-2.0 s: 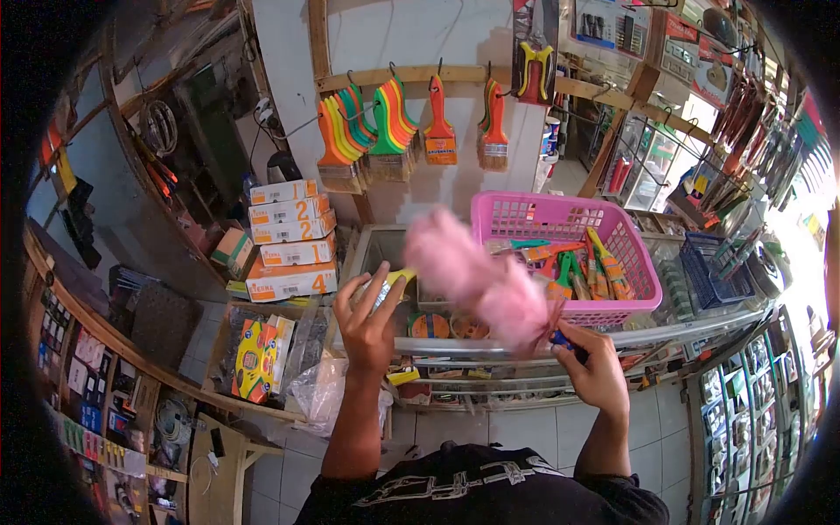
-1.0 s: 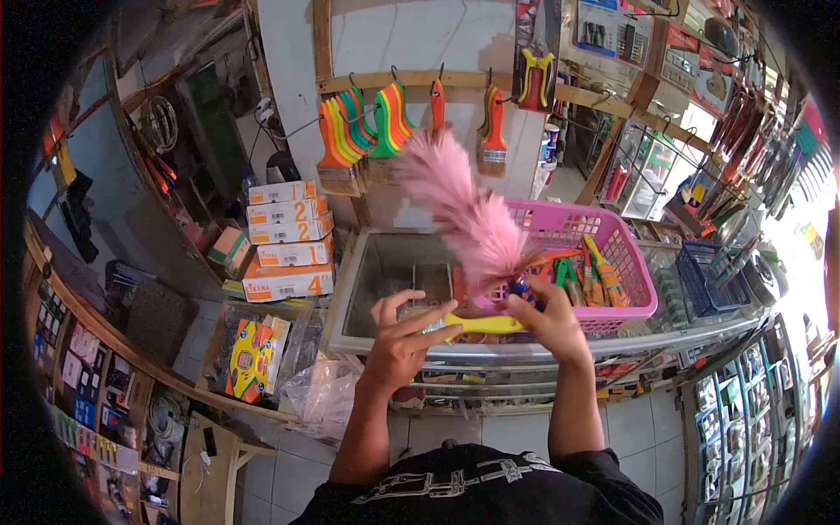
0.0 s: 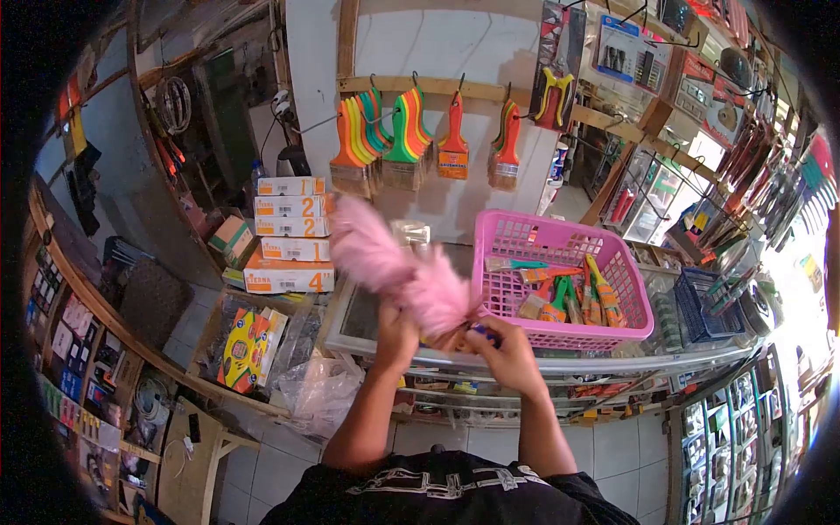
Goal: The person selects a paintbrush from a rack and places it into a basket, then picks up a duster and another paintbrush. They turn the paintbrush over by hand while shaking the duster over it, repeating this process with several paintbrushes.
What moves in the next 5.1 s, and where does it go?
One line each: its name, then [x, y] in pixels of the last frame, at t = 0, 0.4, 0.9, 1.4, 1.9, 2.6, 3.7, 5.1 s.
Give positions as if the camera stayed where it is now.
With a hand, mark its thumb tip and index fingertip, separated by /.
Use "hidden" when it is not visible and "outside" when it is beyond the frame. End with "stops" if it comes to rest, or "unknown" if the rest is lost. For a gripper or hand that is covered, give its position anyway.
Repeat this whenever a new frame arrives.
pink feather duster: [417, 281] [436, 277] [427, 290] [464, 254] [442, 268] [425, 280] [456, 253] [374, 318]
yellow-handled paintbrush: [411, 257] [416, 292] [415, 260] [416, 278] [410, 290] [414, 260] [399, 267] [367, 248]
left hand: [408, 291]/[417, 284] [410, 286]/[422, 286] [408, 288]/[424, 290] [408, 288]/[423, 292] [399, 290]/[416, 284] [410, 300]/[396, 277] [388, 285]/[403, 279] [357, 297]/[371, 273]
right hand: [468, 333]/[473, 335] [495, 332]/[499, 330] [492, 330]/[494, 329] [502, 327]/[507, 323] [492, 335]/[497, 325] [490, 342]/[496, 332] [500, 323]/[501, 316] [439, 352]/[443, 340]

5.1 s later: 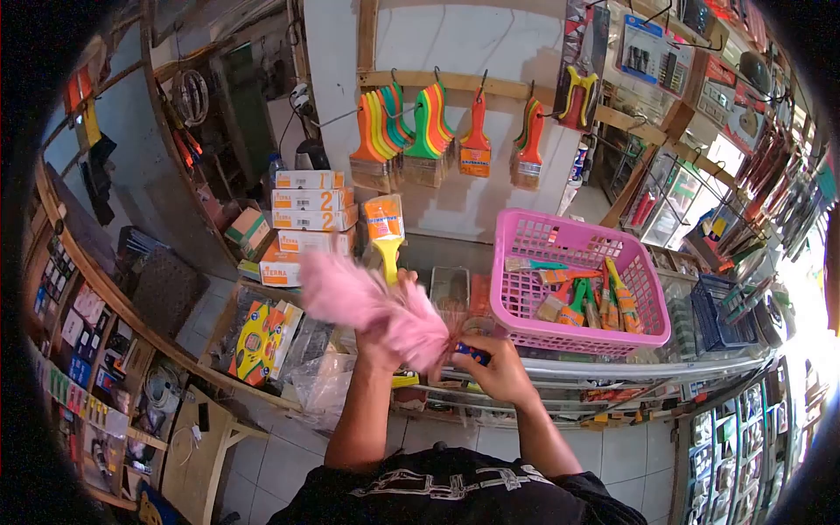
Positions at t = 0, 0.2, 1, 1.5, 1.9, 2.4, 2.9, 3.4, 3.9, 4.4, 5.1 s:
pink feather duster: [391, 315] [381, 302] [376, 287] [396, 258] [396, 265] stops
yellow-handled paintbrush: [387, 244] [381, 252] [372, 296] [347, 308] [352, 307] [362, 281] [449, 275] [520, 205] [560, 158] [558, 155] [546, 163]
left hand: [375, 294]/[390, 270] [372, 293]/[393, 274] [369, 323]/[370, 308] [337, 330]/[341, 316] [341, 325]/[344, 313] [331, 292]/[344, 286] [416, 276]/[431, 270] [517, 176]/[517, 176] [569, 118]/[560, 132] [567, 108]/[565, 133] [558, 114]/[560, 123]
right hand: [457, 352]/[461, 340] [443, 355]/[446, 341] [420, 333]/[425, 335] [418, 309]/[422, 304] [410, 304]/[416, 296] [403, 304]/[410, 288] [462, 298]/[452, 264] [529, 237]/[532, 231] [569, 180]/[561, 187] [578, 161]/[575, 141] [565, 174]/[567, 131]

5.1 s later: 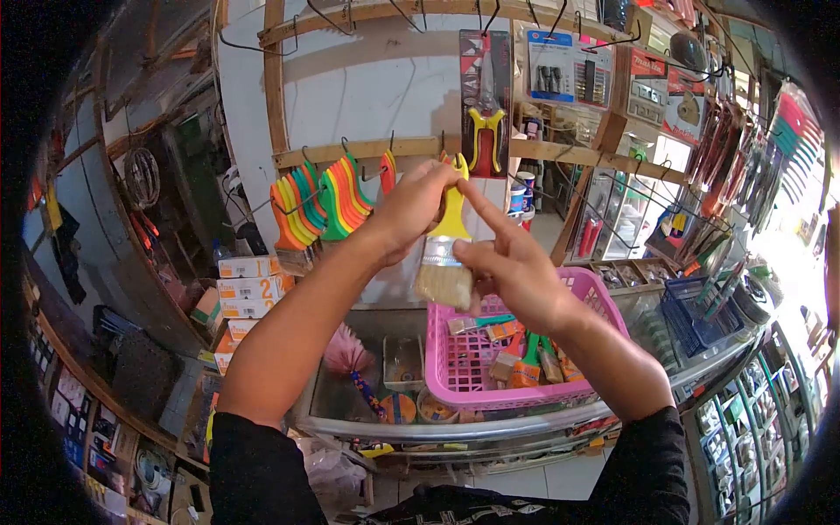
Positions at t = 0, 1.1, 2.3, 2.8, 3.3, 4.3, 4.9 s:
yellow-handled paintbrush: [450, 231] [447, 213] stops
red-handled paintbrush: [509, 356] [509, 356] [509, 356] [510, 359] [522, 320] [437, 373] [396, 374]
left hand: [452, 174]/[459, 182] [462, 252]/[439, 209] [492, 358]/[498, 351] [503, 364]/[493, 354] [520, 310]/[513, 311] [377, 313]/[384, 305] [331, 342]/[324, 329]
right hand: [455, 251]/[461, 194] [493, 291]/[479, 231] [549, 355]/[527, 348] [528, 350]/[511, 342] [539, 325]/[531, 311] [440, 400]/[456, 400] [399, 401]/[408, 388]

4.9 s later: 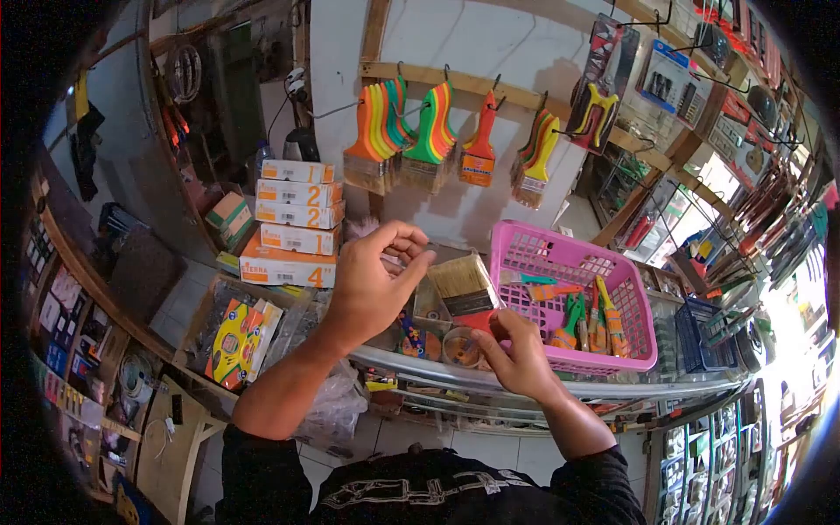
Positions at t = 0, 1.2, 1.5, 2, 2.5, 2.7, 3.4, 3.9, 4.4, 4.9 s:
pink feather duster: [367, 239] [367, 239] [367, 239] [367, 239] [367, 239] [367, 239] [367, 239] [367, 239] [381, 271] [351, 293]
red-handled paintbrush: [475, 307] [460, 306] [455, 318] [449, 326] [450, 325] [444, 326] [377, 348] [362, 345] [327, 329] [304, 319]
left hand: [430, 260]/[423, 245] [458, 278]/[457, 251] [462, 283]/[459, 254] [434, 267]/[452, 258] [408, 276]/[426, 276] [415, 289]/[420, 280] [362, 328]/[347, 316] [350, 356]/[360, 347] [320, 344]/[336, 338] [299, 339]/[312, 322]
right hand: [475, 336]/[483, 325] [455, 335]/[456, 334] [469, 308]/[487, 259] [465, 291]/[466, 254] [466, 283]/[468, 265] [458, 290]/[461, 276] [386, 311]/[400, 293] [388, 319]/[391, 313] [396, 319]/[407, 302] [389, 361]/[392, 346]

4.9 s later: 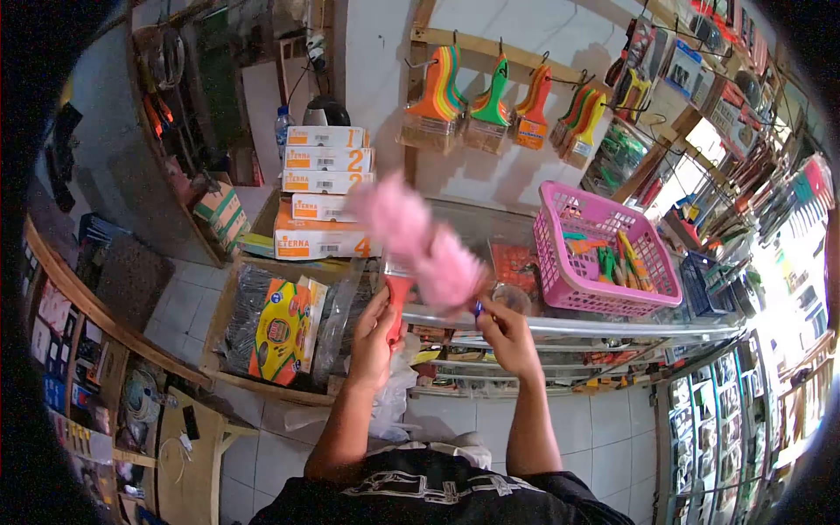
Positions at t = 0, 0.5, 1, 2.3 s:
pink feather duster: [427, 253] [417, 299] [409, 252] [442, 253]
red-handled paintbrush: [398, 281] [409, 267] [394, 274] [419, 284]
left hand: [393, 304]/[398, 286] [390, 298]/[397, 285] [383, 289]/[394, 279] [404, 289]/[411, 279]
right hand: [483, 315]/[480, 301] [487, 339]/[488, 328] [477, 315]/[481, 301] [488, 330]/[488, 317]

